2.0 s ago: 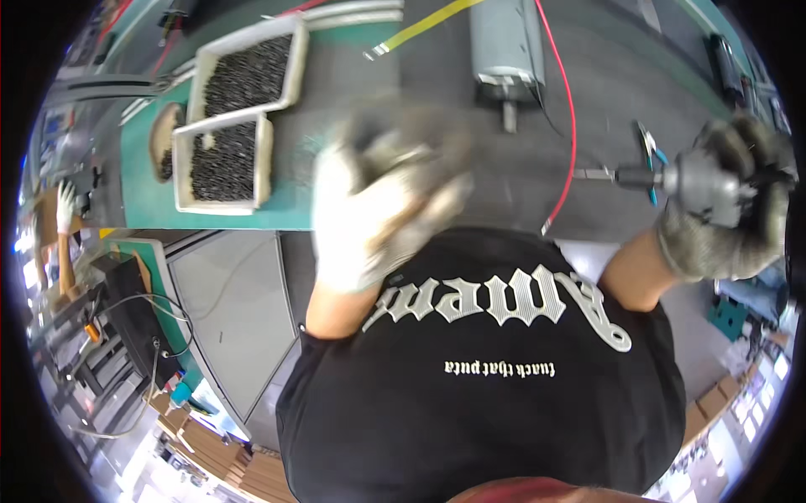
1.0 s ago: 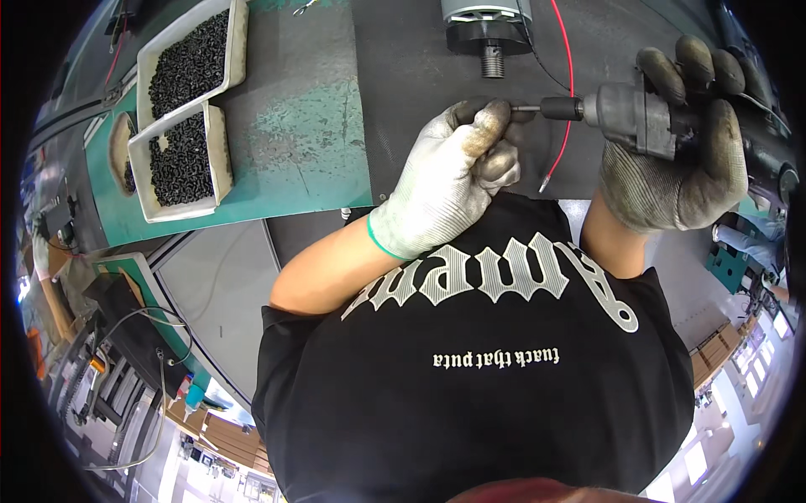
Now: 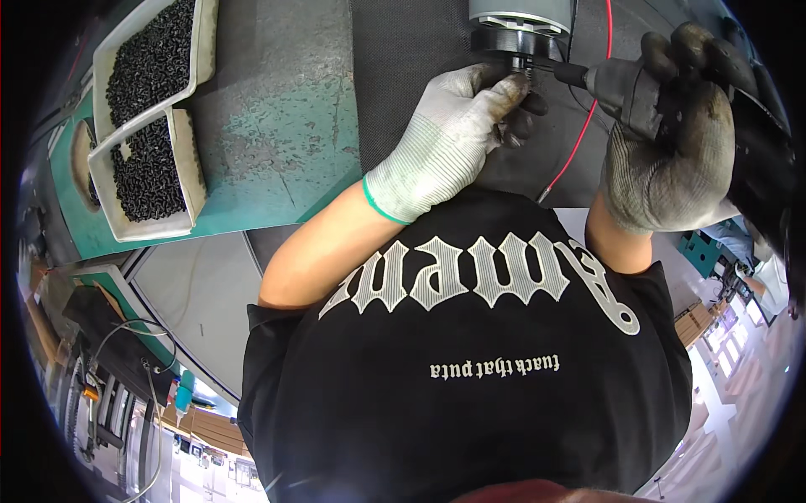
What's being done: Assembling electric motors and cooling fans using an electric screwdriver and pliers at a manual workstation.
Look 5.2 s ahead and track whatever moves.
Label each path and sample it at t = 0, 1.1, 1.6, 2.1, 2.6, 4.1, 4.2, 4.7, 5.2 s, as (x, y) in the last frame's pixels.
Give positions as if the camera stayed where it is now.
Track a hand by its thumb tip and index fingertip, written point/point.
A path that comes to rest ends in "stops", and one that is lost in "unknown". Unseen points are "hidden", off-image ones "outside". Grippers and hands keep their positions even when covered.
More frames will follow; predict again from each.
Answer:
electric screwdriver: (661, 107) hidden (750, 155) (741, 93) stops
blue-handled pliers: (672, 127) (672, 127) (672, 127) (668, 117) (689, 123) hidden hidden hidden hidden
grey motor with black fan: (519, 15) (519, 15) (519, 15) (519, 15) (519, 15) (519, 15) outside outside (601, 101)
left hand: (517, 82)/(530, 85) (505, 106)/(476, 88) (94, 162)/(87, 164) (88, 163)/(84, 174) (96, 143)/(93, 157) unknown

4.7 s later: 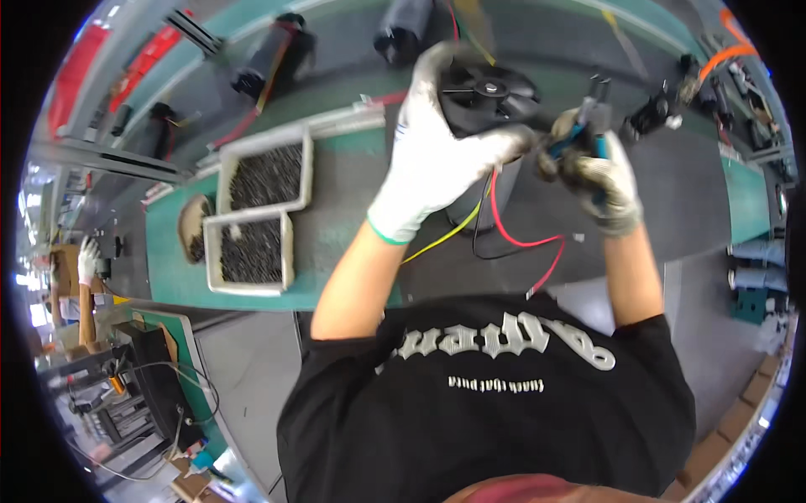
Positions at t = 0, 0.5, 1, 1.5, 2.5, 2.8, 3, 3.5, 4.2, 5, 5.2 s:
electric screwdriver: (651, 113) (651, 113) (651, 113) (651, 113) (651, 113) (651, 113) (651, 113) (647, 112) (666, 173) (623, 172) (572, 188)
blue-handled pliers: (589, 122) (601, 181) (592, 162) (580, 172) stops
grey motor with black fan: (481, 132) (515, 188) (512, 203) (543, 60) (605, 45) stops
grey motor with black fan: (404, 25) (404, 25) (404, 25) (404, 25) (405, 37) (444, 111) (486, 127) stops
left hand: (514, 131)/(469, 58) (543, 261)/(535, 150) (527, 238)/(515, 187) (547, 211)/(521, 157) (376, 263)/(386, 242) (269, 199)/(258, 194) (249, 178)/(240, 164) (236, 180)/(229, 164) (226, 182)/(219, 171) (483, 169)/(506, 167) (504, 194)/(524, 214)
right hand: (585, 162)/(555, 123) (646, 217)/(605, 151) (590, 172)/(604, 148) (541, 55)/(538, 71) (401, 43)/(426, 5) (458, 141)/(463, 86) (513, 153)/(514, 121) (670, 115)/(643, 85) (658, 178)/(656, 136) (676, 231)/(658, 160) (649, 199)/(626, 125)

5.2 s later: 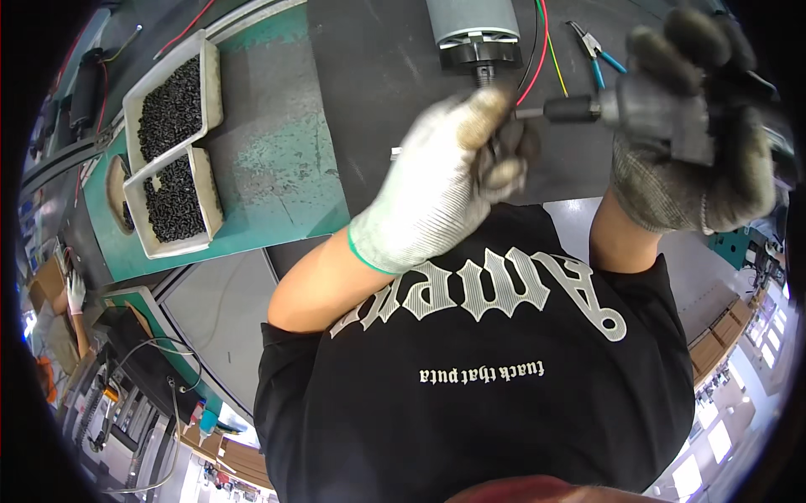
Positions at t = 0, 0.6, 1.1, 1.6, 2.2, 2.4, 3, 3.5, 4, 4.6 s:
electric screwdriver: (686, 119) (641, 60) (617, 64) (685, 73) (703, 96) (703, 89) (710, 96) (759, 158) (723, 144) (685, 116)
left hand: (498, 81)/(528, 113) (464, 88)/(486, 88) (472, 87)/(491, 86) (506, 84)/(503, 87) (159, 175)/(145, 179) (159, 175)/(145, 180) (148, 177)/(138, 176) (477, 67)/(518, 79) (515, 87)/(525, 97) (462, 68)/(488, 93)

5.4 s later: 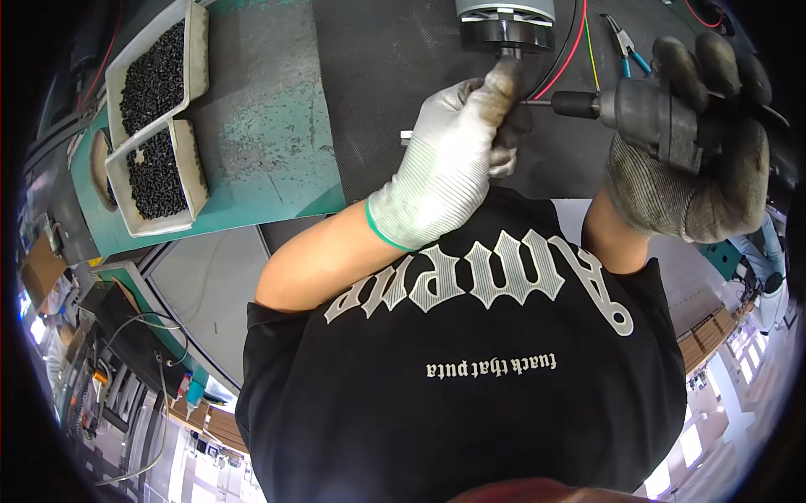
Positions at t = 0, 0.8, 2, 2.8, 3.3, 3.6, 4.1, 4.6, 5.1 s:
electric screwdriver: (686, 126) (693, 76) (756, 106) hidden hidden hidden hidden hidden hidden
blue-handled pliers: (627, 50) (627, 50) (627, 50) (631, 48) (636, 52) (654, 62) (687, 85) hidden hidden
left hand: (506, 61)/(522, 110) (511, 63)/(523, 65) (428, 111)/(405, 89) (110, 147)/(108, 148) (99, 171)/(99, 162) (85, 170)/(79, 166) (93, 108)/(93, 100) unknown

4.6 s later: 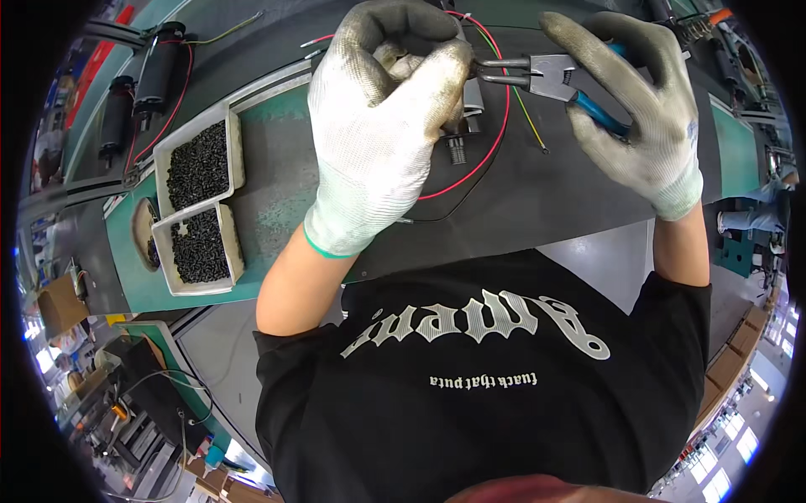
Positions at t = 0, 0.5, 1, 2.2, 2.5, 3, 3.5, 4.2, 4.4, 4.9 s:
blue-handled pliers: (567, 82) (548, 75) hidden (666, 108) (654, 112) (632, 93) (608, 107) stops
grey motor with black fan: (466, 91) (466, 91) (466, 91) (514, 94) (536, 117) (522, 162) (549, 123) outside stops
left hand: (441, 96)/(426, 56) (437, 88)/(419, 57) (462, 46)/(448, 27) (588, 146)/outside (583, 218)/(544, 30) (554, 240)/(544, 139) (561, 190)/(526, 27) (295, 274)/(299, 256) (277, 278)/(278, 263) (192, 155)/(179, 151)

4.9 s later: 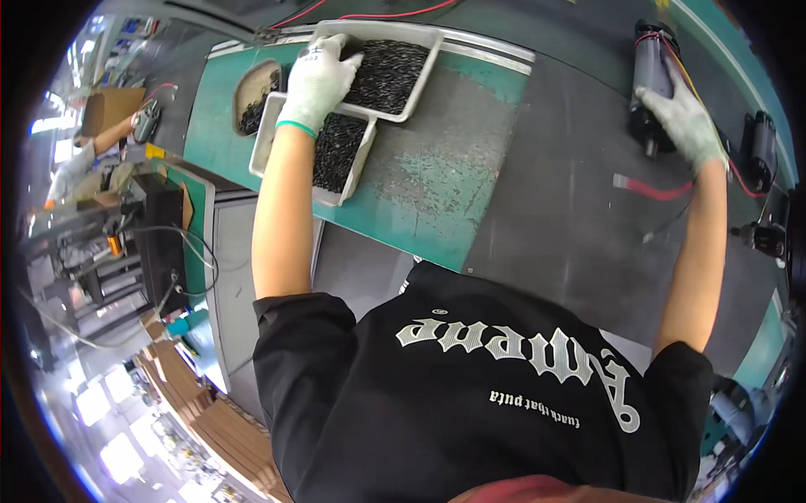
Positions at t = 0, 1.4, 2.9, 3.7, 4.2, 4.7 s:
electric screwdriver: (766, 239) (762, 309) (712, 272) (695, 264) (709, 232) (722, 305)
grey motor with black fan: (654, 86) (653, 166) stops
left hand: (356, 54)/(342, 42) (656, 213)/(660, 217) (608, 211)/(620, 219) (616, 228)/(619, 231) (614, 215)/(620, 220) (352, 104)/(340, 104)

